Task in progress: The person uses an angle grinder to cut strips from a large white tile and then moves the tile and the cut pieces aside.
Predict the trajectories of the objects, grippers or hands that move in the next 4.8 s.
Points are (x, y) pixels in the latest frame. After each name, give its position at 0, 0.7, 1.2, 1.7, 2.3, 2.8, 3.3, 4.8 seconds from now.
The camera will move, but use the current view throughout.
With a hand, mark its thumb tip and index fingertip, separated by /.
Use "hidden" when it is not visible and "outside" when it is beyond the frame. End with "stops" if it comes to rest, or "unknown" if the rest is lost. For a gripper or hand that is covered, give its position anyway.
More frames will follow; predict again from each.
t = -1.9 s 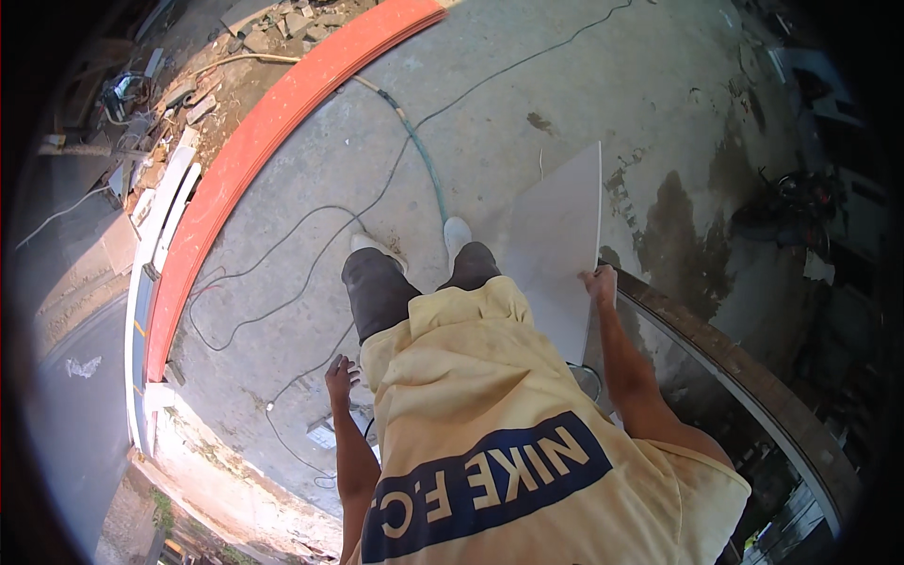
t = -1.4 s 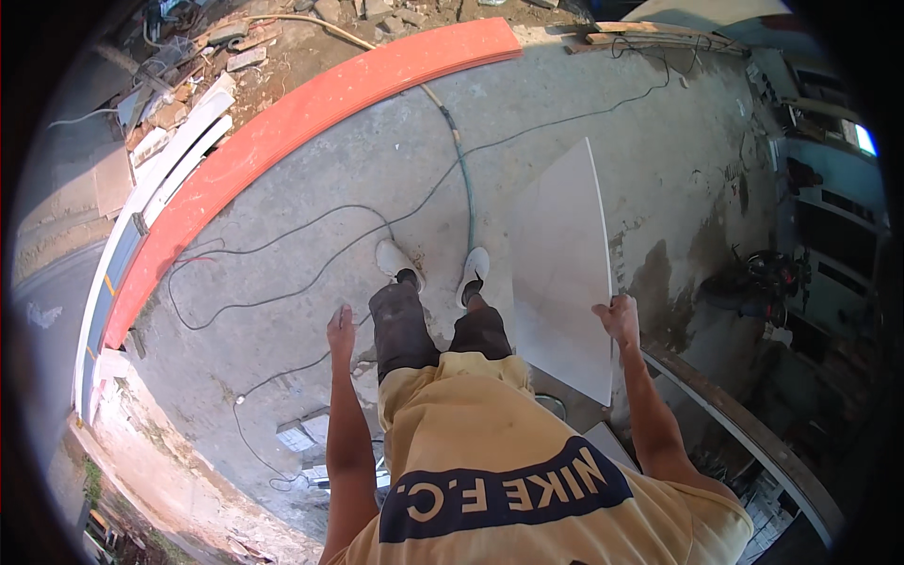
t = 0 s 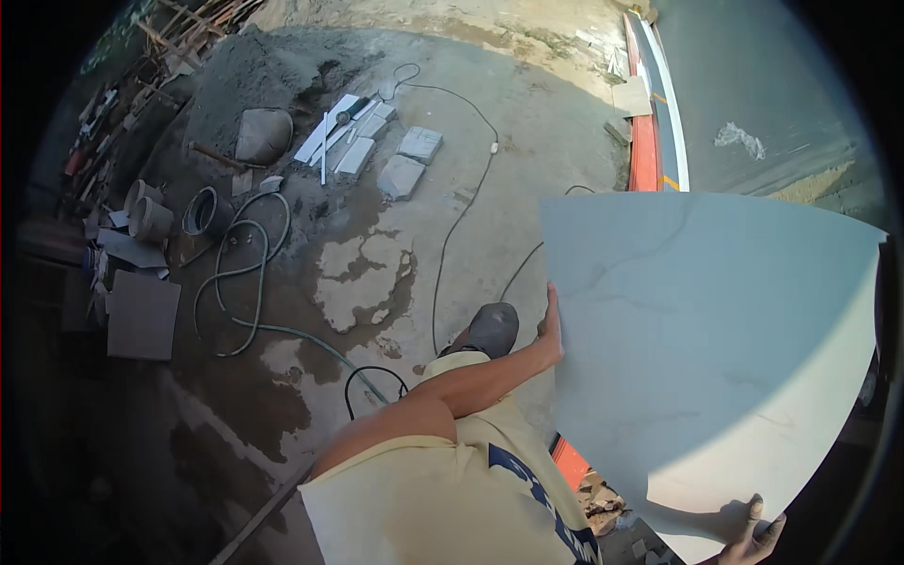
large white marble-pattern tile: (699, 353) (580, 31) (488, 19) (425, 80) (393, 138) (395, 148) (396, 150) (404, 136)
left hand: (552, 286)/(565, 310) (476, 117)/(511, 119) (427, 91)/(452, 84) (397, 140)/(413, 140) (372, 181)/(382, 194) (375, 186)/(385, 199) (378, 188)/(387, 201) (443, 95)/(432, 102)
right hand: (761, 500)/(761, 509) (762, 41)/(767, 45) outside (467, 27)/(481, 31) (440, 104)/(451, 106) (440, 115)/(451, 116) (443, 119)/(452, 117) (544, 65)/(544, 73)

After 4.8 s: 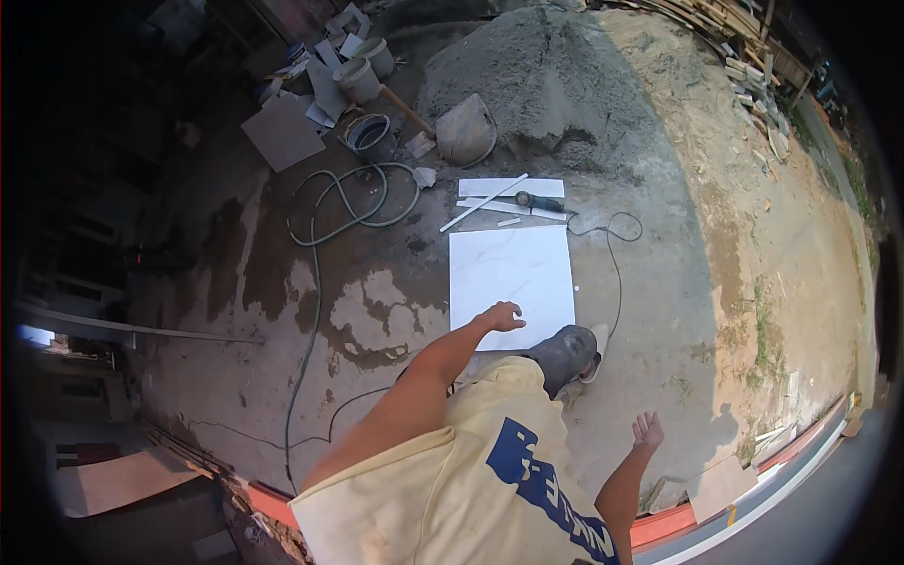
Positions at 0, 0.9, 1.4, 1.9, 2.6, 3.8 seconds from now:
left hand: (524, 325)/(518, 314) (612, 401)/(583, 406) (727, 378)/(694, 388) (753, 295)/(731, 312) (643, 258)/(629, 275) (696, 144)/(690, 151)
right hand: (657, 415)/(654, 415) (693, 296)/(690, 299) (682, 191)/(679, 194) (676, 183)/(674, 186) (615, 154)/(613, 157) (610, 98)/(607, 101)

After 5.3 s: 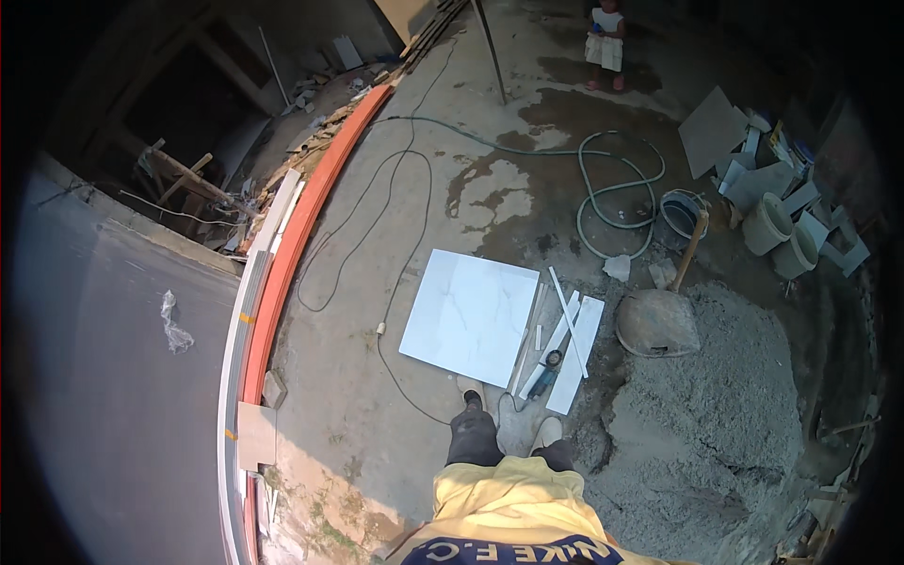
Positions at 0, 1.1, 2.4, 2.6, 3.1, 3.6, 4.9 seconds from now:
teal angle grinder: (545, 373) (545, 373) (530, 426) stops
bundle of narrow white tile strips: (566, 325) (566, 325) (566, 325) (566, 325) (571, 319) (547, 329) (548, 338)
left hand: (433, 506)/(430, 492) (519, 413)/(519, 408) (533, 415)/(532, 422) (530, 413)/(529, 420) (534, 413)/(535, 420) (527, 409)/(532, 416) (527, 404)/(530, 414)
right hand: (595, 504)/(597, 490) (571, 393)/(576, 395) (521, 450)/(537, 444) (536, 446)/(545, 440) (579, 365)/(587, 365) (530, 360)/(541, 363) (541, 343)/(548, 350)

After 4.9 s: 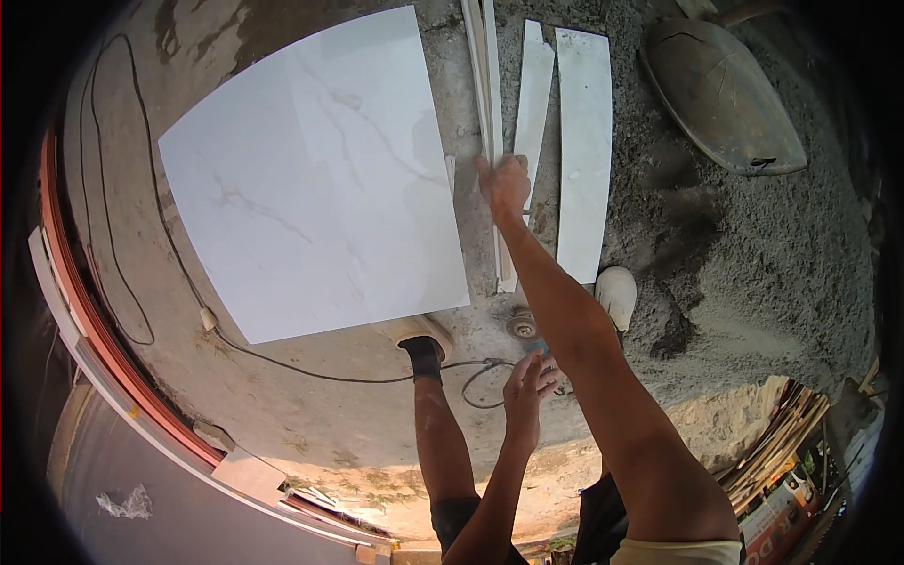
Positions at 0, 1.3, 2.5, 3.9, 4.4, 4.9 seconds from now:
bundle of narrow white tile strips: (494, 148) (541, 173) (523, 152) (758, 504) (837, 442) (770, 314)
left hand: (534, 360)/(542, 351) (536, 355)/(545, 346) (491, 340)/(501, 325) (781, 522)/(768, 471) (807, 542)/(796, 496) (502, 562)/(501, 550)
right hand: (477, 158)/(500, 166) (512, 201)/(553, 193) (498, 221)/(533, 222) (744, 541)/(782, 508) (792, 484)/(822, 447) (790, 370)/(798, 333)

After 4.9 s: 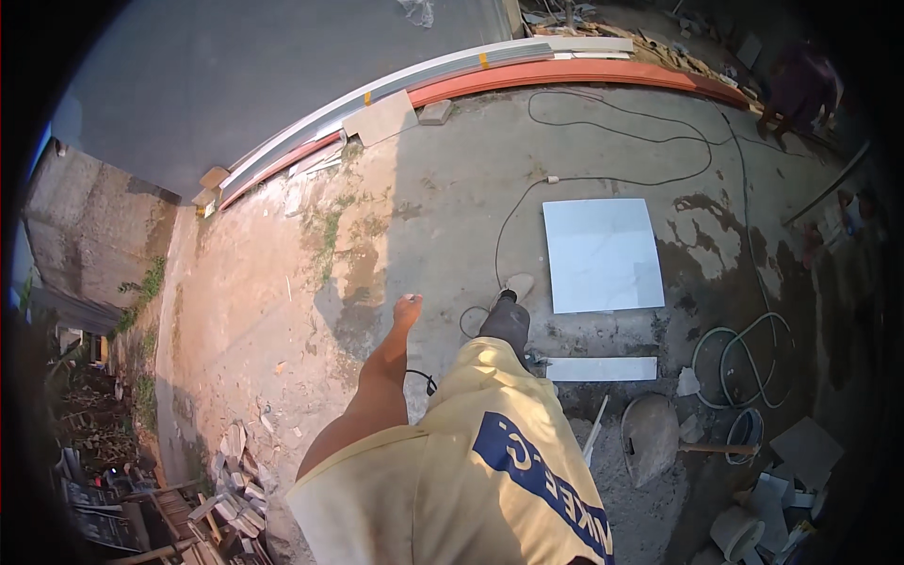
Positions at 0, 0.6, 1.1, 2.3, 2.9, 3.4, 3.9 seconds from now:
bundle of narrow white tile strips: (595, 431) (590, 452) (564, 451) (702, 422) (765, 439) (782, 481) (769, 503)
left hand: (426, 300)/(421, 303) (481, 307)/(476, 303) (518, 297)/(512, 293) (730, 259)/(724, 260) (781, 305)/(773, 303) (814, 402)/(810, 397) (807, 413)/(806, 419)
right hand: (563, 474)/(574, 482) (561, 470)/(565, 480) (528, 469)/(528, 479) (687, 417)/(683, 426) (781, 427)/(774, 430) (803, 468)/(798, 470) (790, 494)/(786, 492)

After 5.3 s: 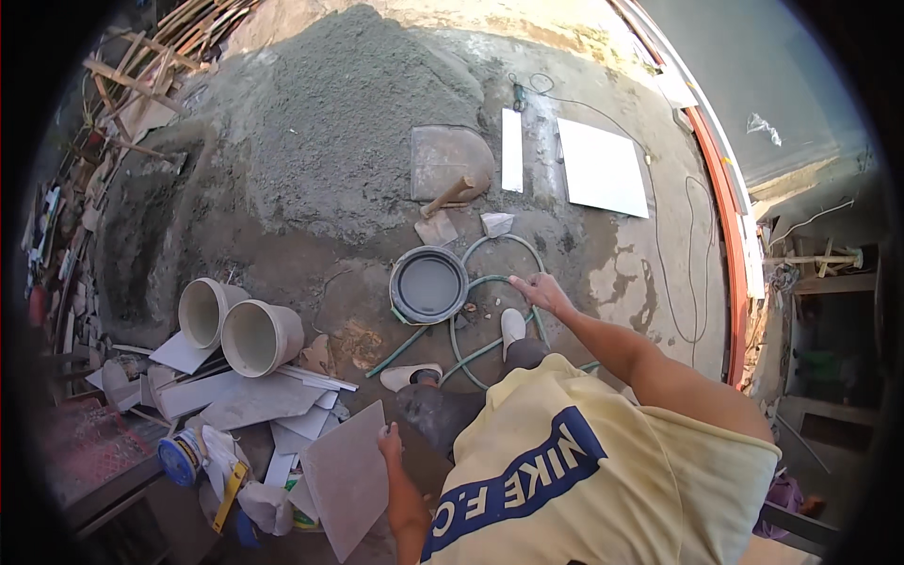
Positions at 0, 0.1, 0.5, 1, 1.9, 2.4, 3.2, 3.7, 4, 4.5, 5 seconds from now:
left hand: (388, 423)/(383, 426) (377, 423)/(371, 425) (470, 316)/(453, 311) (486, 260)/(473, 259) (526, 130)/(517, 137) (529, 93)/(520, 99) (502, 14)/(496, 19) outside outside outside (615, 25)/(615, 29)
right hand: (508, 284)/(525, 300) (553, 297)/(562, 309) (634, 336)/(630, 345) (627, 284)/(616, 306) (634, 237)/(632, 249) (659, 111)/(655, 118) (616, 75)/(612, 84) (576, 59)/(569, 64) (583, 79)/(577, 84) (548, 55)/(541, 57) (525, 33)/(520, 32)

